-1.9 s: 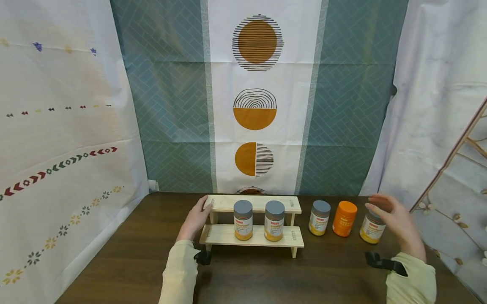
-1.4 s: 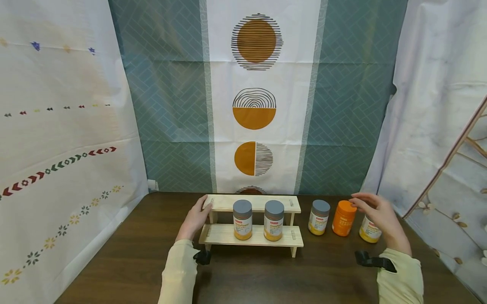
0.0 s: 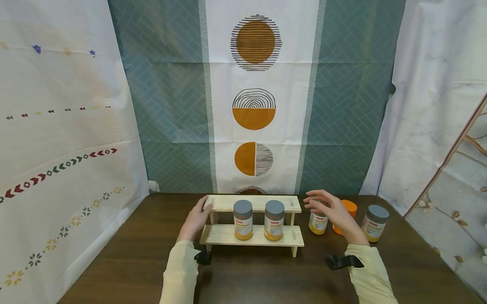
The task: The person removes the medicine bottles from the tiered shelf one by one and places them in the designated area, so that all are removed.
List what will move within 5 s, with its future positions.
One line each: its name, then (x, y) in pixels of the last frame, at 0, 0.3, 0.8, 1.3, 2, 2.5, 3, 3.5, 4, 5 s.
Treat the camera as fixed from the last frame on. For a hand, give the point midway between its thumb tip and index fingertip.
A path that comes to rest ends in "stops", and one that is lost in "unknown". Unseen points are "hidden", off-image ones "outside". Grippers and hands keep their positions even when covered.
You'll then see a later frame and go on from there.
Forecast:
supplement bottle with grey cap: (274, 221) (274, 221) (274, 221) (274, 221) (274, 221) (274, 221) (276, 220) (283, 217) (293, 216) (317, 220)
right hand: (306, 198) (302, 195) (292, 197) (279, 201) (273, 206) (272, 209) (273, 209) (282, 205) (292, 204) (317, 211)

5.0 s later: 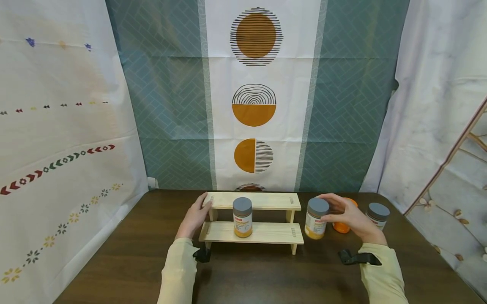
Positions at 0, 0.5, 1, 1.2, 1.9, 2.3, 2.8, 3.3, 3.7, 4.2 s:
supplement bottle with grey cap: (317, 219) (320, 223) (320, 228) (319, 229) (320, 233) stops
right hand: (317, 209) (321, 213) (320, 218) (318, 220) (321, 224) (320, 222) (322, 209) (315, 198) (294, 201) (272, 207)

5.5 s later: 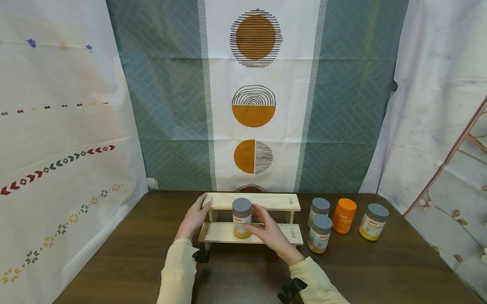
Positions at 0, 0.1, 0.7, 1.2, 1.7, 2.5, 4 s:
supplement bottle with grey cap: (242, 218) (242, 218) (242, 218) (248, 210) (253, 207) (276, 197) (312, 195)
right hand: (244, 215) (243, 217) (240, 219) (247, 211) (252, 207) (275, 198) (312, 196)

